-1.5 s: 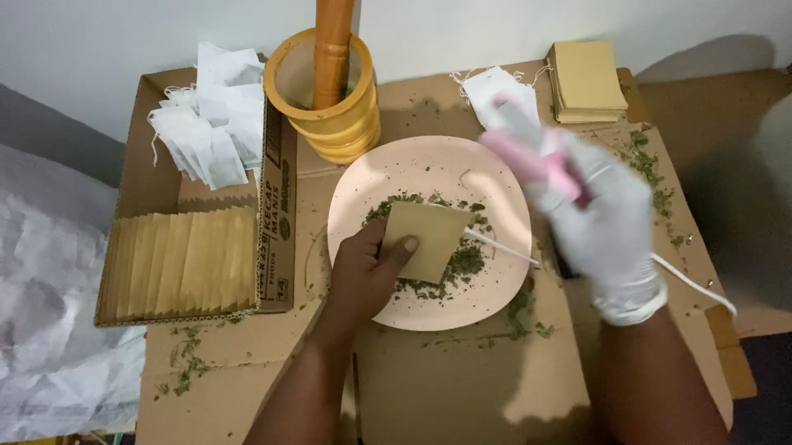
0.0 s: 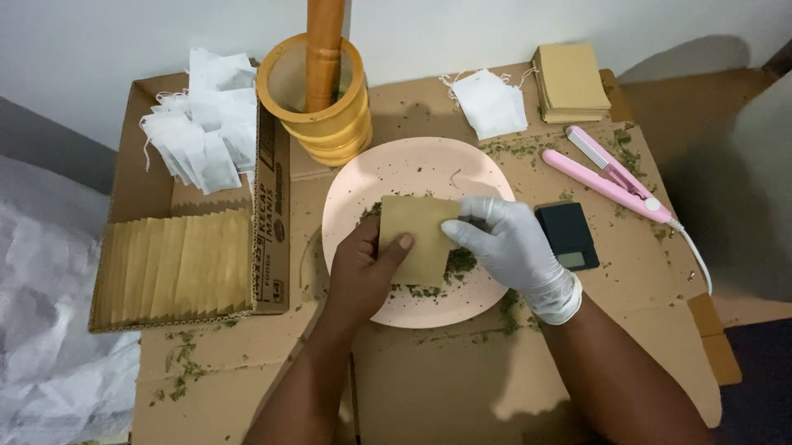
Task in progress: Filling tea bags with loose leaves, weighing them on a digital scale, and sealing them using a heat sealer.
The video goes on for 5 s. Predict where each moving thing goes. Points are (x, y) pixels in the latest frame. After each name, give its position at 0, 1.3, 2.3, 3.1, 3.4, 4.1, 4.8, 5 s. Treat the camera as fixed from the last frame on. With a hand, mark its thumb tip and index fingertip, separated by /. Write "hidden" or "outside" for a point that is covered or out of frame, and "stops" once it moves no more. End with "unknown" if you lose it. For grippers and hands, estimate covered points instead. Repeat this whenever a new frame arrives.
brown paper envelope: (417, 240) (404, 237) (188, 222) (229, 224) (244, 223) hidden hidden hidden
left hand: (406, 227)/(410, 218) (365, 222)/(361, 215) (76, 292)/(84, 286) (154, 277)/(145, 257) (175, 288)/(180, 269) (259, 244)/(220, 182) (268, 258)/(242, 189) (266, 253)/(238, 191)
right hand: (449, 227)/(446, 217) (405, 258)/(402, 229) (428, 231)/(419, 204) (441, 221)/(433, 193) (446, 220)/(441, 194) (446, 219)/(441, 192) (441, 223)/(438, 194) (449, 219)/(446, 193)

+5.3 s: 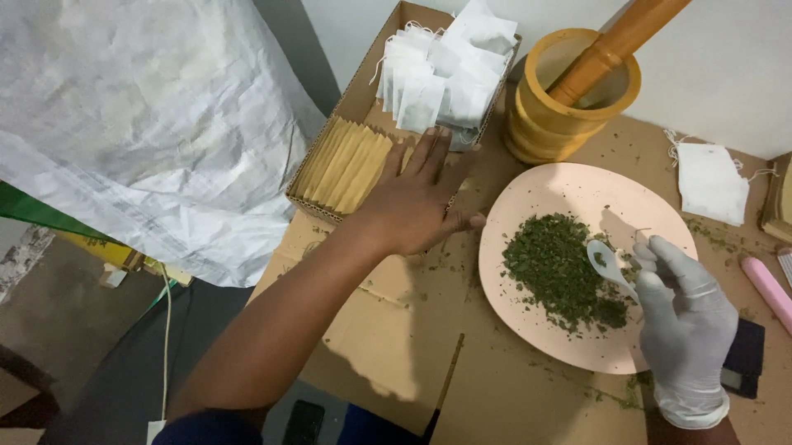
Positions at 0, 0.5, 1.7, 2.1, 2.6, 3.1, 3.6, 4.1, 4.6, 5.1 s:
filled white tea bag: (420, 103) (420, 103) (420, 103) (430, 93) (434, 59) (593, 196) (626, 255) (625, 235) (622, 214) (636, 224)
left hand: (488, 217)/(479, 148) (461, 146)/(462, 101) (397, 74)/(416, 71) (406, 72)/(423, 62) (431, 39)/(428, 28) (597, 176)/(592, 163) (645, 240)/(640, 208) (623, 254)/(622, 220) (615, 238)/(617, 207) (624, 237)/(624, 227)
right hand: (647, 270)/(658, 242) (648, 268)/(656, 242) (643, 265)/(651, 246) (643, 265)/(642, 252) (654, 278)/(665, 246) (669, 285)/(693, 261) (638, 280)/(665, 247) (669, 268)/(691, 241) outside (767, 406)/(789, 391)

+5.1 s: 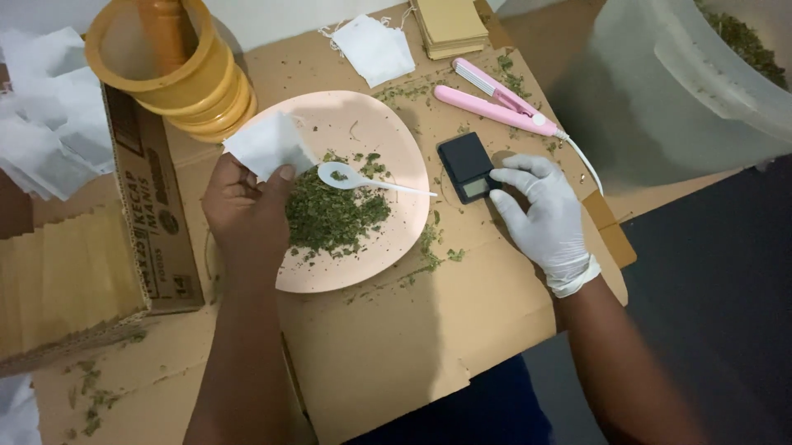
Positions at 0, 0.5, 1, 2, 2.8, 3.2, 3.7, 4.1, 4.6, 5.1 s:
filled white tea bag: (269, 148) (272, 146) (274, 147) (275, 147) (275, 147) (275, 148) (287, 149) (299, 145) (297, 150) (299, 162)
left hand: (281, 164)/(273, 155) (285, 166)/(277, 157) (289, 156)/(282, 145) (291, 167)/(281, 150) (289, 160)/(283, 152) (285, 170)/(278, 159) (295, 173)/(278, 156) (298, 172)/(285, 152) (277, 163)/(270, 147) (285, 162)/(284, 163)
right hand: (495, 193)/(494, 174) (493, 190)/(489, 176) (523, 172)/(523, 149) (523, 172)/(521, 151) (522, 173)/(520, 152) (520, 174)/(521, 153) (441, 166)/(437, 140) (318, 168)/(318, 140) (314, 169)/(317, 152) (316, 181)/(320, 163)

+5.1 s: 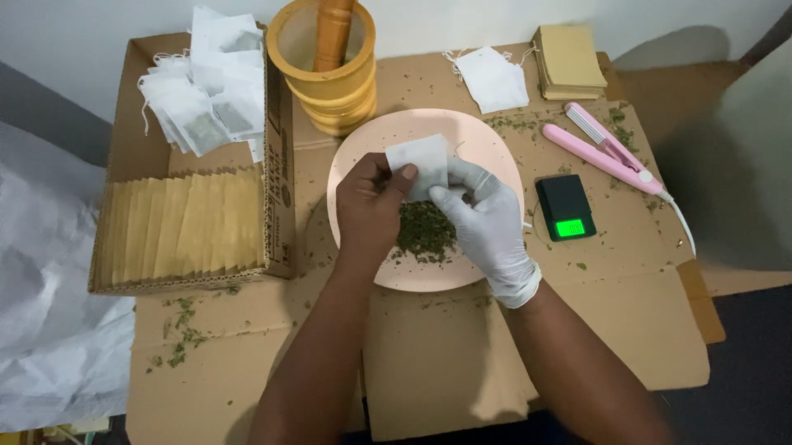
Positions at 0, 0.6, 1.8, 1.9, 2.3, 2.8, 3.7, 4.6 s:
filled white tea bag: (418, 167) (545, 158) (503, 199) (475, 202) (465, 206) (464, 206) (453, 193) (461, 194)
left hand: (414, 165)/(412, 165) (408, 164)/(409, 156) (475, 214)/(474, 188) (466, 206)/(464, 188) (445, 202)/(445, 199) (456, 192)/(450, 194) (445, 178)/(449, 182) (448, 183)/(448, 186)
right hand: (433, 188)/(439, 172) (549, 187)/(561, 152) (517, 232)/(536, 199) (491, 234)/(509, 199) (507, 202)/(536, 142) (510, 193)/(524, 160) (504, 248)/(498, 231) (485, 198)/(495, 168)

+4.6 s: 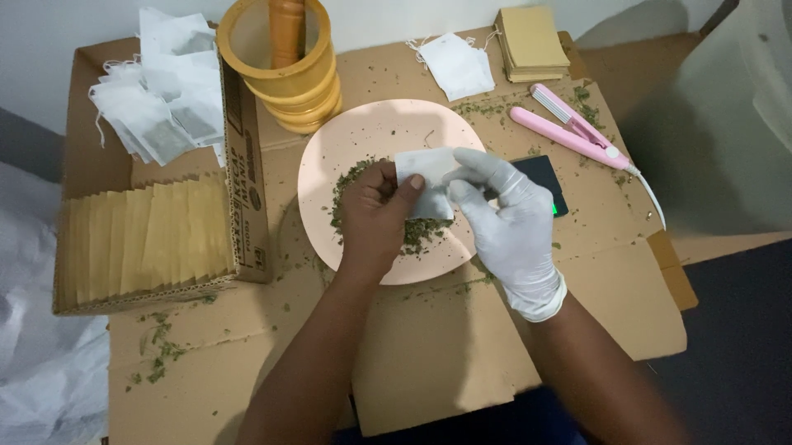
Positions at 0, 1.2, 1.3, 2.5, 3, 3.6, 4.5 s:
right hand: (450, 185)/(457, 154) (462, 175)/(470, 150) (457, 175)/(466, 150) (466, 174)/(474, 148) (427, 259)/(415, 250) (447, 176)/(473, 129) (437, 187)/(432, 162)

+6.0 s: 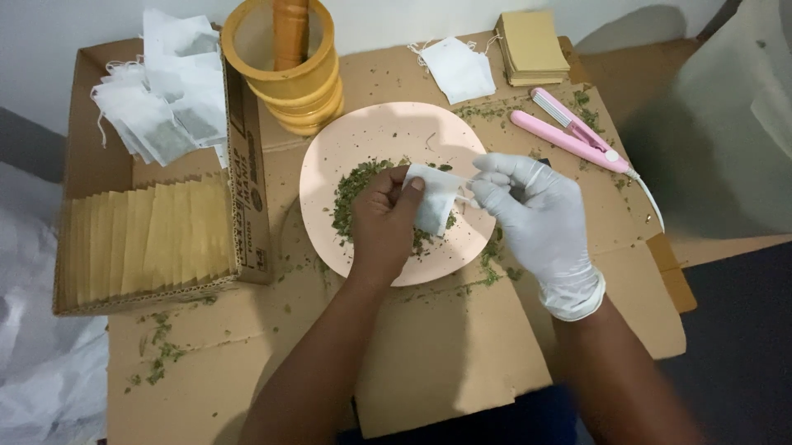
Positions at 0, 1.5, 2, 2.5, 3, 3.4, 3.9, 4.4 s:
filled white tea bag: (432, 198) (433, 193) (443, 206) (451, 216) (451, 223) (482, 206) (553, 171) (536, 167)
left hand: (409, 181)/(417, 176) (418, 181)/(431, 172) (426, 185)/(439, 176) (440, 192)/(450, 184) (459, 206)/(450, 187) (455, 207)/(449, 180) (444, 197)/(444, 179) (440, 195)/(441, 177)
right hand: (473, 186)/(477, 160) (419, 260)/(417, 240) (481, 175)/(481, 149) (462, 192)/(466, 167) (461, 196)/(467, 166) (498, 182)/(503, 142) (566, 145)/(551, 136) (543, 135)/(529, 114)

